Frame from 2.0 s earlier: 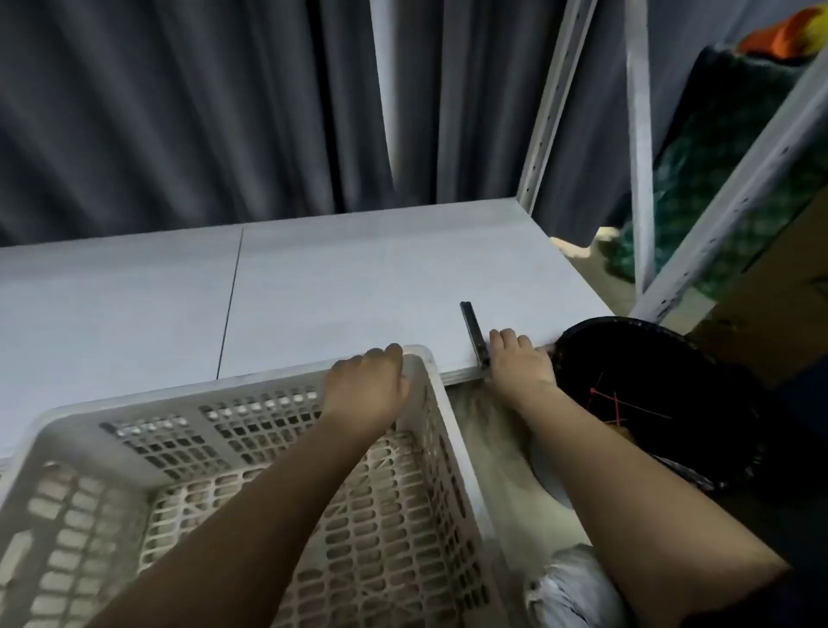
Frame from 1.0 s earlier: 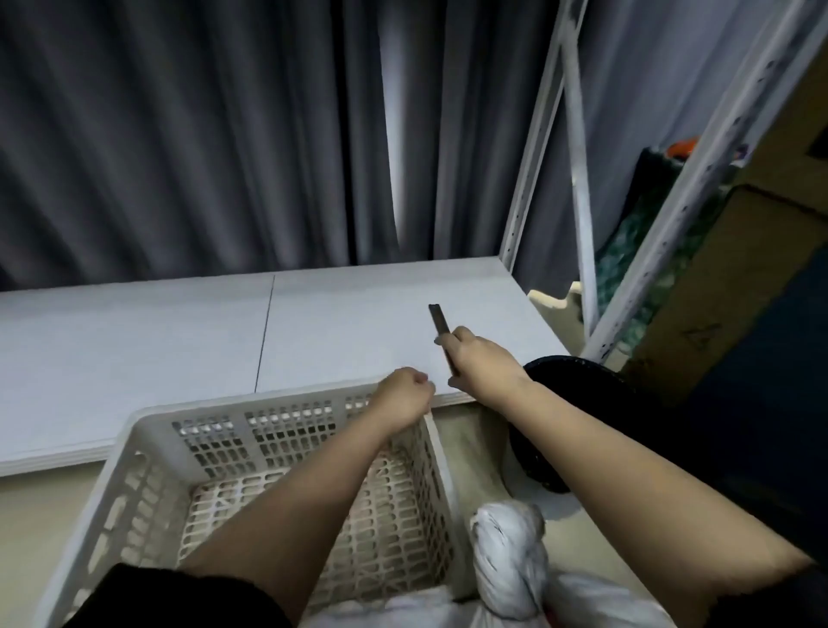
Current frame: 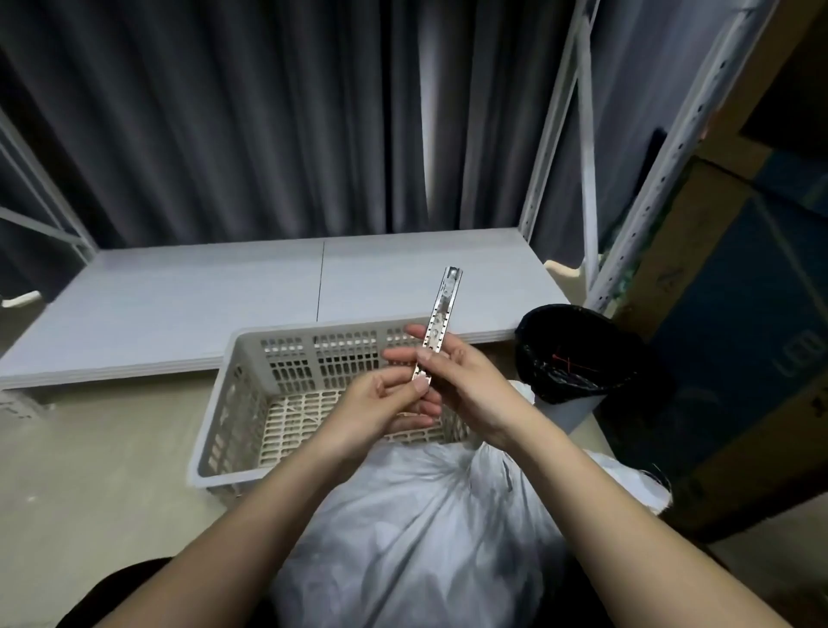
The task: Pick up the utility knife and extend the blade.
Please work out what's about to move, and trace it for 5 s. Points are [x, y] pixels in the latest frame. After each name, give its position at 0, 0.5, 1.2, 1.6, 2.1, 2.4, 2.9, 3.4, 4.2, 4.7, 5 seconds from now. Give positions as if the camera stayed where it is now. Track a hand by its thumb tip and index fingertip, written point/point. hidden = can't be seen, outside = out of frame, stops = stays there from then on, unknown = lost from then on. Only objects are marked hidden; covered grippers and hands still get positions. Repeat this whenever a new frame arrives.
metal utility knife: [437, 325] [429, 324] [426, 334] [415, 335] [416, 335] [415, 338] [411, 332] [410, 336] [411, 343] [450, 356] [458, 364]
left hand: [428, 382]/[439, 388] [427, 380]/[441, 394] [424, 370]/[425, 400] [409, 364]/[408, 406] [408, 363]/[401, 400] [411, 366]/[427, 394] [401, 363]/[404, 389] [403, 359]/[399, 405] [399, 365]/[397, 424] [434, 385]/[424, 435] [447, 384]/[438, 433]
right hand: [413, 348]/[404, 332] [414, 341]/[401, 354] [413, 351]/[397, 370] [401, 340]/[381, 373] [402, 343]/[392, 359] [401, 340]/[393, 364] [395, 341]/[376, 359] [397, 337]/[375, 376] [399, 345]/[393, 370] [436, 359]/[417, 373] [446, 363]/[432, 375]

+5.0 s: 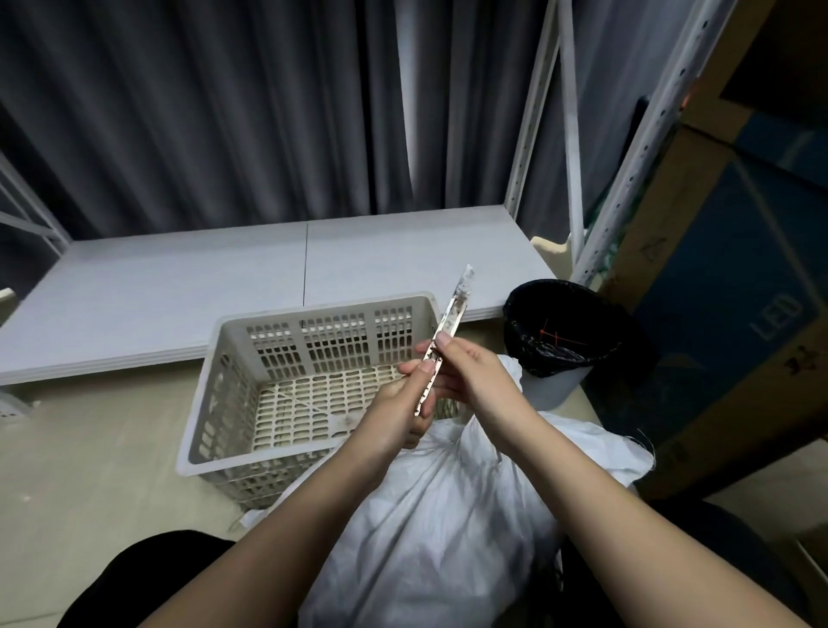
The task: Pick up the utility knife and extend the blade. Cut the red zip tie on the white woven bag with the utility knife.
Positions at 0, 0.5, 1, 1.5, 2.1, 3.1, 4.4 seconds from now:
metal utility knife: [442, 337] [452, 338] [441, 332] [559, 342] [547, 355] [447, 371] [447, 532]
white woven bag: [433, 524] [433, 524] [433, 524] [474, 511] [479, 521] [391, 539] [383, 542]
left hand: [432, 357]/[425, 406] [435, 361]/[449, 390] [425, 356]/[442, 391] [517, 391]/[462, 367] [505, 395]/[490, 397] [412, 402]/[406, 388] [400, 384]/[407, 393]
right hand: [431, 337]/[417, 349] [433, 339]/[434, 362] [425, 327]/[414, 353] [537, 344]/[541, 347] [505, 399]/[540, 385] [400, 439]/[420, 392] [442, 502]/[434, 527]

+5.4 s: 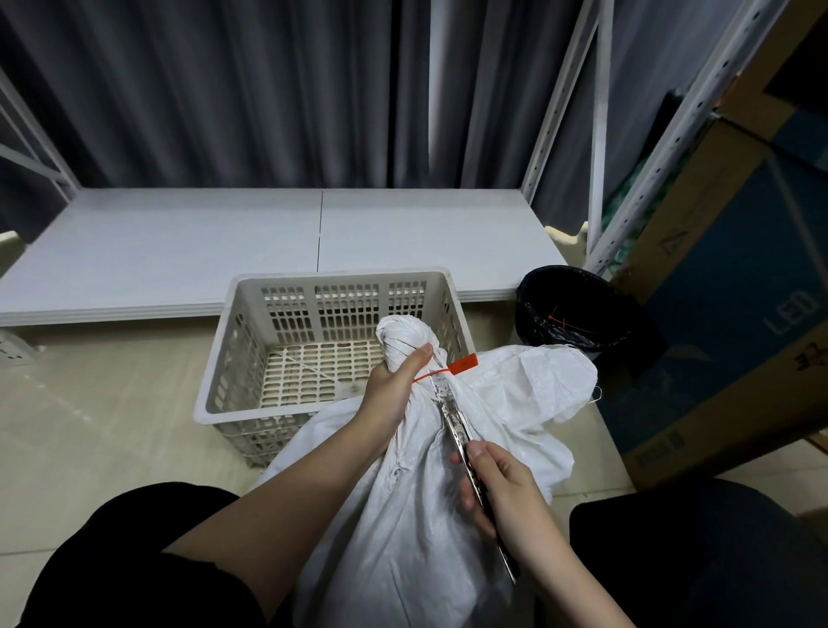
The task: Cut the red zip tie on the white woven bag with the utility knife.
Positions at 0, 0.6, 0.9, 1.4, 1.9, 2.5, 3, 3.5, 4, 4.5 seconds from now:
metal utility knife: [474, 473] [461, 459] [452, 440] [447, 451] [450, 457] [448, 450] [447, 438] [442, 454] [467, 434] [489, 412]
white woven bag: [408, 499] [404, 501] [400, 508] [396, 506] [397, 505] [392, 501] [400, 503] [393, 498] [407, 503] [420, 480]
left hand: [431, 346]/[436, 355] [427, 328]/[437, 354] [423, 329]/[449, 365] [413, 329]/[435, 364] [408, 332]/[433, 367] [408, 330]/[428, 367] [413, 330]/[428, 377] [397, 323]/[422, 361] [406, 333]/[428, 368] [364, 330]/[429, 350]
right hand: [469, 443]/[450, 465] [465, 434]/[446, 462] [456, 415]/[435, 442] [442, 414]/[445, 454] [446, 419]/[451, 465] [440, 415]/[450, 454] [442, 403]/[449, 440] [438, 415]/[446, 457] [464, 393]/[470, 443] [487, 375]/[476, 413]

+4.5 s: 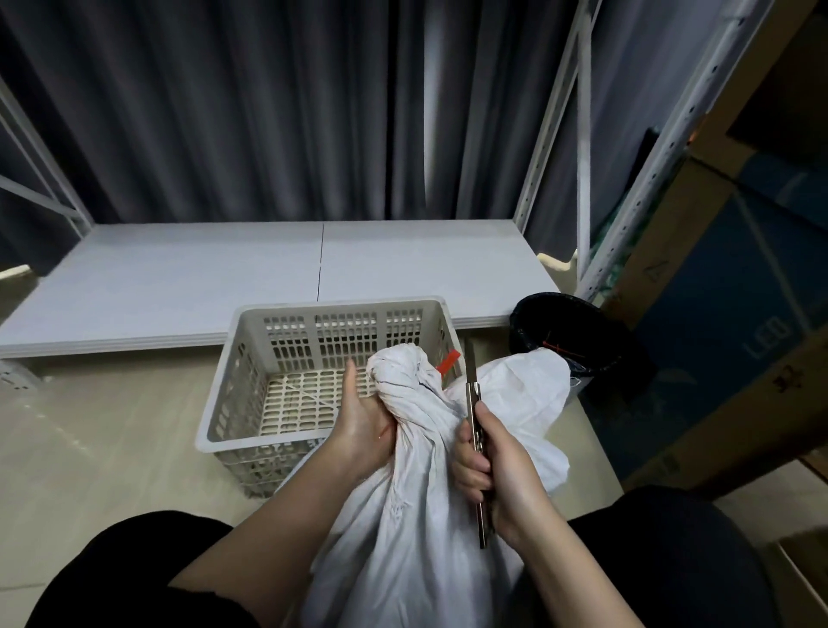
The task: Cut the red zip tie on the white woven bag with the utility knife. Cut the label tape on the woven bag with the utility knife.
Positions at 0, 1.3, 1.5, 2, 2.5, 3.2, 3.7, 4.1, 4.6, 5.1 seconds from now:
metal utility knife: [477, 436] [516, 371] [540, 351] [594, 341] [598, 346] [627, 313] [597, 326] [557, 262] [573, 232] [563, 144]
red zip tie: [446, 364] [428, 345] [477, 331] [570, 320] [573, 340] hidden hidden hidden hidden hidden
white woven bag: [414, 505] [457, 496] [457, 496] [457, 496] [457, 496] [488, 434] [479, 430] [462, 436] [449, 476] [492, 520]
left hand: [360, 359]/[423, 377] [422, 357]/[423, 359] [462, 345]/[466, 348] [544, 314]/[552, 314] [561, 354]/[544, 348] [510, 347]/[496, 340] [467, 319]/[472, 313] [444, 327]/[452, 316] [414, 364]/[420, 335] [472, 245]/[447, 203]
right hand: [476, 401]/[465, 437] [503, 345]/[497, 365] [529, 325]/[519, 339] [584, 331]/[579, 337] [587, 338]/[583, 346] [606, 298]/[615, 311] [574, 302]/[577, 316] [517, 284]/[530, 260] [532, 246]/[549, 261] [511, 188]/[520, 171]

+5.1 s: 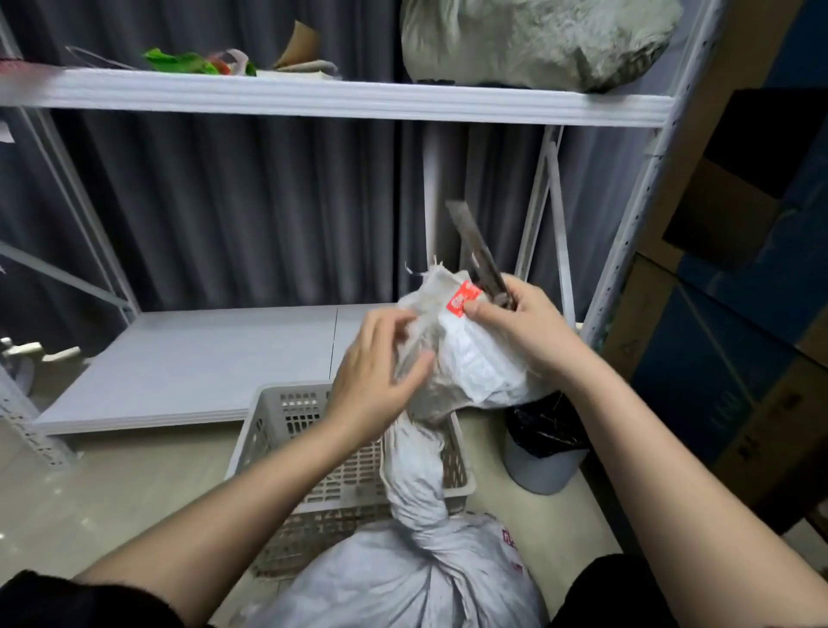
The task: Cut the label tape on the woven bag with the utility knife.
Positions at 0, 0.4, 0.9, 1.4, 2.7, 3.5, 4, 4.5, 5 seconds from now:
metal utility knife: [492, 280] [484, 239] [459, 304] [468, 328] [436, 305] [476, 284] [468, 258] [460, 346] [453, 356]
white woven bag: [420, 531] [432, 513] [440, 527] [436, 532] [424, 537] stops
left hand: [432, 348]/[418, 316] [427, 262]/[423, 231] [416, 319]/[413, 315] [396, 346]/[400, 352] [422, 370]/[425, 374] [412, 373]/[417, 327] [424, 364]/[423, 318] [410, 359]/[409, 313] [414, 364]/[414, 316]
right hand: [461, 306]/[464, 298] [444, 274]/[450, 265] [430, 323]/[431, 317] [452, 352]/[459, 352] [430, 330]/[444, 324] [471, 306]/[474, 301] [480, 281]/[460, 282] [485, 356]/[490, 359] [480, 358]/[482, 346]

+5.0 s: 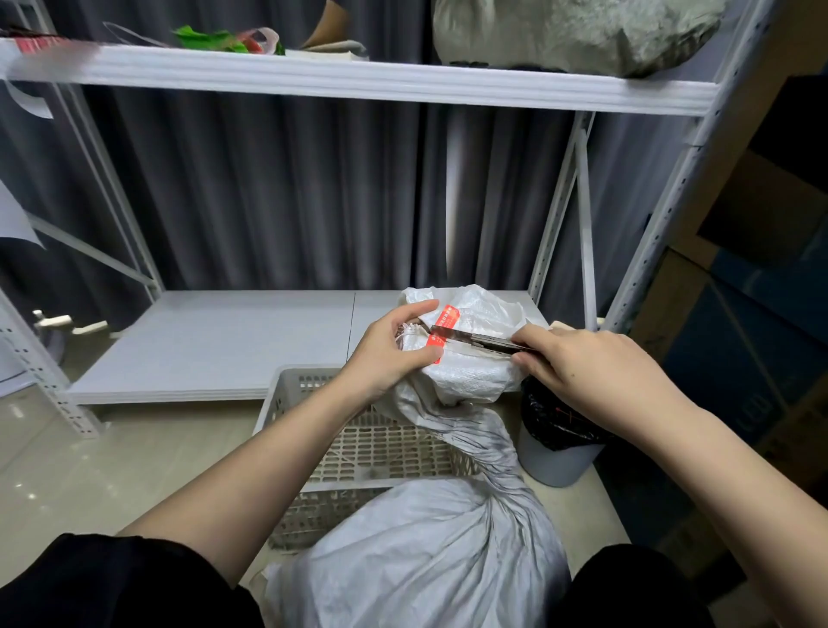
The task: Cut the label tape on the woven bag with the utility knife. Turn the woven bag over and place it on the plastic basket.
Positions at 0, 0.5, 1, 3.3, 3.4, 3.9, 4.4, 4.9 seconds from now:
metal utility knife: [493, 343] [494, 352] [517, 314] [554, 522] [554, 520] [560, 563] hidden hidden
white woven bag: [446, 518] [444, 520] [440, 520] [443, 509] [443, 509] [443, 509] [420, 556] [396, 511]
left hand: [441, 351]/[444, 303] [443, 353]/[446, 301] [415, 342]/[405, 294] unknown
right hand: [511, 348]/[512, 336] [516, 353]/[515, 348] [523, 323]/[519, 328] [549, 560]/[553, 562] [547, 563]/[555, 562] unknown

